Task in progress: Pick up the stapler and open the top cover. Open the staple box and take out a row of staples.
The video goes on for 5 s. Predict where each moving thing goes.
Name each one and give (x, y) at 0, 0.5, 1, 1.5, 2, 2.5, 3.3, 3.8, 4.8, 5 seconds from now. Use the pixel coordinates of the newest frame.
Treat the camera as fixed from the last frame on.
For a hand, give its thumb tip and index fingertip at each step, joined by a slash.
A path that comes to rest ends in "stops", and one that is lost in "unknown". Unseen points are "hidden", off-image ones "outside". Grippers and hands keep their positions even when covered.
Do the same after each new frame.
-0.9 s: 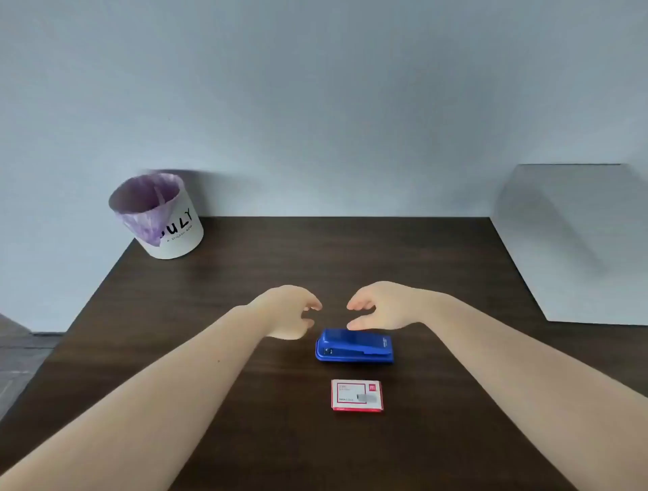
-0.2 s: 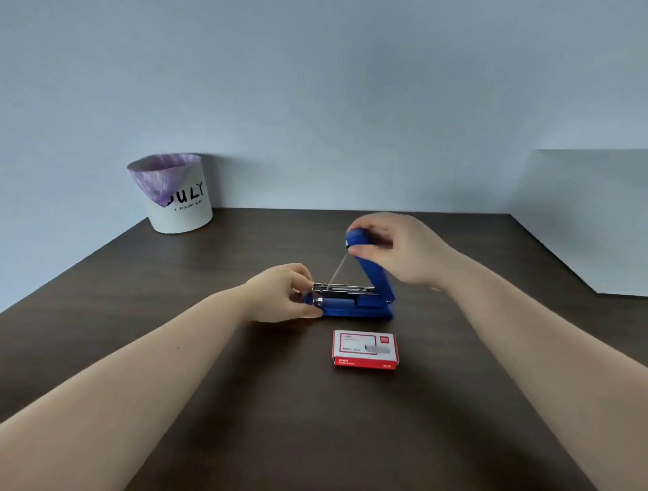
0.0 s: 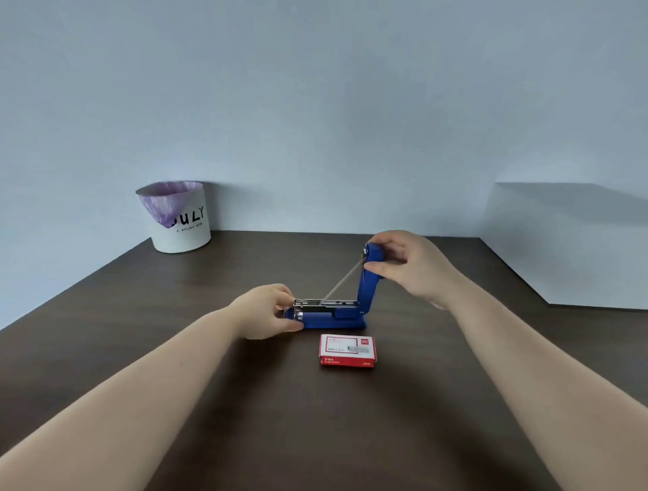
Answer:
red and white staple box: (347, 350) (347, 350) (347, 350) (351, 333) (348, 319) (343, 316) (336, 333) (337, 343) (338, 353) (338, 353)
silver strip of staples: hidden hidden hidden hidden hidden hidden (394, 315) (377, 324) (367, 304) (349, 299)
left hand: (303, 326)/(289, 321) (289, 328)/(286, 320) (335, 357)/(329, 324) (340, 351)/(341, 322) (333, 328)/(333, 302) (330, 324)/(333, 298) (314, 347)/(314, 320) (324, 361)/(321, 332) (324, 352)/(322, 329) (278, 285)/(283, 294)
right hand: (368, 269)/(365, 249) (394, 327)/(391, 314) (377, 321)/(376, 326) (370, 324)/(364, 324) (381, 323)/(369, 319) (376, 318)/(374, 309) (400, 307)/(395, 314) (377, 315)/(374, 320) (371, 310)/(370, 300) (348, 305)/(343, 292)

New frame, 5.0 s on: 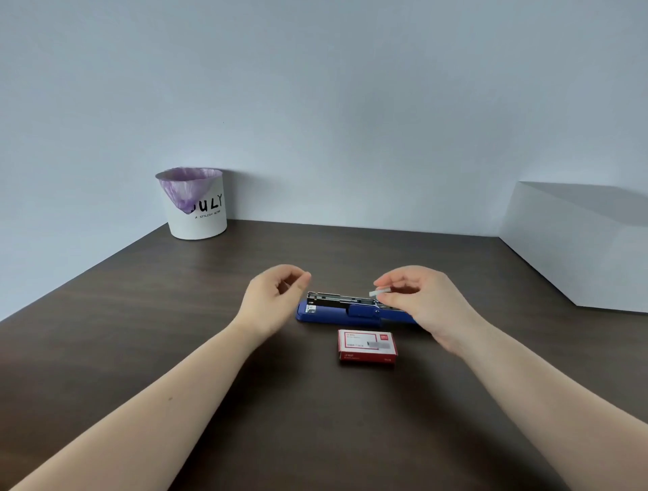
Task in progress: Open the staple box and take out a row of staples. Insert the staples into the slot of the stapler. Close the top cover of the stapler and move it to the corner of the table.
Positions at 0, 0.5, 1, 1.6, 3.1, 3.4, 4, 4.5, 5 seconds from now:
blue stapler: (354, 311) (347, 310) (343, 311) (339, 310) (348, 307) (339, 304) (344, 306) (397, 290) (486, 254)
silver strip of staples: (380, 292) (359, 296) (340, 298) hidden hidden hidden hidden hidden hidden
left hand: (306, 275)/(310, 283) (314, 303)/(318, 292) (314, 305)/(319, 294) (317, 310)/(319, 291) (321, 320)/(317, 288) (321, 319)/(319, 282) (279, 309)/(293, 291) (353, 261)/(346, 270) (438, 256)/(430, 260)
right hand: (378, 297)/(374, 285) (358, 297)/(351, 286) (353, 299)/(345, 288) (347, 307)/(341, 302) (341, 281)/(334, 253) (342, 303)/(336, 284) (363, 300)/(357, 288) (425, 286)/(425, 287) (506, 252)/(510, 258)

